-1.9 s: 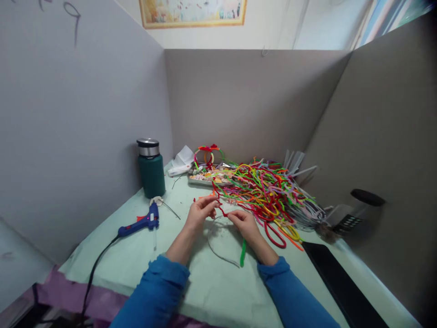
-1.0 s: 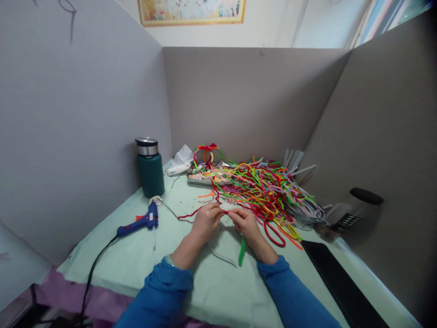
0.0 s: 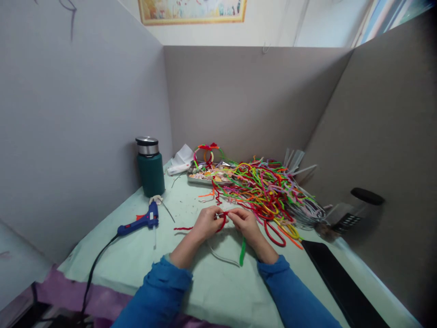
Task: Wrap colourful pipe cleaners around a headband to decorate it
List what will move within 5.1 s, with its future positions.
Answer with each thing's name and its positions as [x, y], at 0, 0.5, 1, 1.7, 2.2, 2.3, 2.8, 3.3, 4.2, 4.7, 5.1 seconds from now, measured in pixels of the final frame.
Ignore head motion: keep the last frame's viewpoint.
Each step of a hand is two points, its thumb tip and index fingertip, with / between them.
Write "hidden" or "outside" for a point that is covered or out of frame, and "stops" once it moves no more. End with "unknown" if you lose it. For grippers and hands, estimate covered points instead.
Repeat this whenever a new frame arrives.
red pipe cleaner: [216, 231] [213, 230] [211, 221] [213, 217] [222, 212] [222, 214] [223, 214] [221, 219] [220, 230] [213, 229] [211, 224]
left hand: [223, 218]/[224, 219] [228, 215]/[223, 218] [223, 213]/[224, 220] [221, 204]/[221, 213] [226, 210]/[226, 207] [228, 214]/[226, 209] [229, 212]/[226, 214] [227, 210]/[224, 221] [223, 217]/[224, 217] [226, 213]/[219, 215] [226, 215]/[226, 214]

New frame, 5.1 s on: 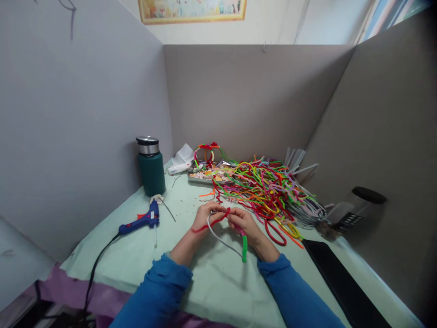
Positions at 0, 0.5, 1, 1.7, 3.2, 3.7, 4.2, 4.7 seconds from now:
red pipe cleaner: [212, 223] [212, 210] [213, 209] [221, 218] [222, 217] [219, 214] [223, 215] [222, 213]
left hand: [226, 214]/[226, 213] [226, 214]/[227, 213] [225, 213]/[223, 218] [226, 208]/[224, 224] [224, 214]/[222, 216] [221, 213]/[219, 211] [221, 214]/[223, 215] [225, 216]/[227, 213]

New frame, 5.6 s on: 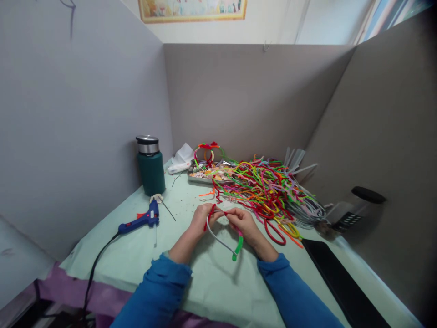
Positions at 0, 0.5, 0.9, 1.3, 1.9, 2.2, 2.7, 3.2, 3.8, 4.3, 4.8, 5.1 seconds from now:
red pipe cleaner: [214, 209] [220, 217] [221, 214] [223, 213] [223, 210] [224, 210] [220, 217] [220, 220] [209, 220] [215, 213] [220, 208] [221, 213]

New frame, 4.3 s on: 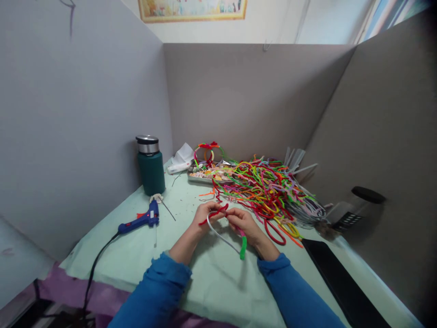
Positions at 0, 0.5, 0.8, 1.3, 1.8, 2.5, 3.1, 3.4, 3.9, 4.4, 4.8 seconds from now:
white headband with green and pink wrapping: [244, 238] [244, 237] [243, 238] [244, 239] [242, 240] [250, 237] [255, 237] [257, 236] [252, 235] [239, 239] [242, 236]
red pipe cleaner: [215, 213] [220, 208] [221, 213] [222, 217] [221, 222] [221, 227] [215, 236] [216, 238] [217, 217] [213, 210] [215, 209]
left hand: [226, 214]/[224, 213] [224, 214]/[226, 212] [224, 213]/[224, 213] [226, 216]/[223, 220] [227, 214]/[223, 223] [223, 219]/[225, 214] [228, 226]/[227, 221] [229, 228]/[229, 224] [230, 221]/[225, 220] [222, 216]/[220, 213] [225, 216]/[226, 214]
right hand: [227, 217]/[224, 217] [228, 215]/[226, 215] [228, 214]/[226, 214] [228, 215]/[226, 216] [227, 216]/[224, 216] [229, 216]/[227, 217] [231, 220]/[231, 225] [232, 223]/[230, 226] [229, 220]/[228, 222] stops

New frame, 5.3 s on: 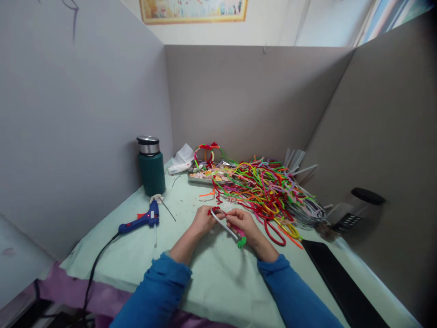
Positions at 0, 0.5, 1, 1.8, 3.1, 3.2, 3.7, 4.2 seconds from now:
white headband with green and pink wrapping: [243, 237] [239, 240] [242, 240] [257, 229] [252, 231] [249, 232] stops
red pipe cleaner: [216, 210] [224, 217] [226, 217] [219, 204] [216, 202] [213, 204] [212, 207] [218, 207]
left hand: [224, 216]/[225, 216] [224, 215]/[223, 220] [225, 215]/[223, 219] [200, 195]/[207, 199] [230, 214]/[226, 213] [229, 214]/[226, 214] [225, 214]/[224, 212] [226, 215]/[227, 211]
right hand: [228, 216]/[227, 218] [226, 216]/[227, 217] [227, 215]/[226, 216] [238, 210]/[238, 212] [230, 216]/[228, 217] [229, 216]/[228, 218] stops

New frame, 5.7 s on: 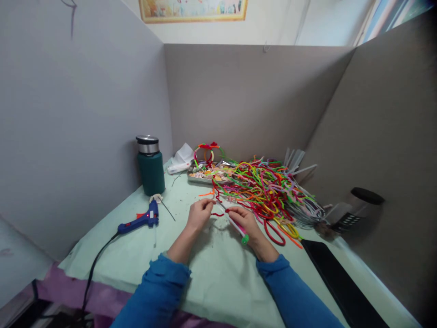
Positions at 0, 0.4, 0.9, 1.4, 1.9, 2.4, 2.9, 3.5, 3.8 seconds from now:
white headband with green and pink wrapping: [244, 234] [248, 233] [253, 235] [253, 236] [253, 236] [253, 236] [241, 237] [239, 238] [243, 238]
red pipe cleaner: [219, 215] [218, 221] [220, 229] [220, 213] [220, 209] [223, 210] [222, 204] [222, 210] [223, 213]
left hand: [212, 204]/[216, 204] [220, 212]/[220, 210] [226, 221]/[231, 215] [228, 222]/[229, 219] [228, 219]/[228, 219] [229, 220]/[229, 220] [224, 212]/[223, 213] stops
right hand: [229, 213]/[227, 212] [229, 215]/[227, 215] [230, 219]/[226, 218] [229, 221]/[228, 222] [230, 219]/[228, 221] [229, 220]/[227, 223] [225, 215]/[225, 217] stops

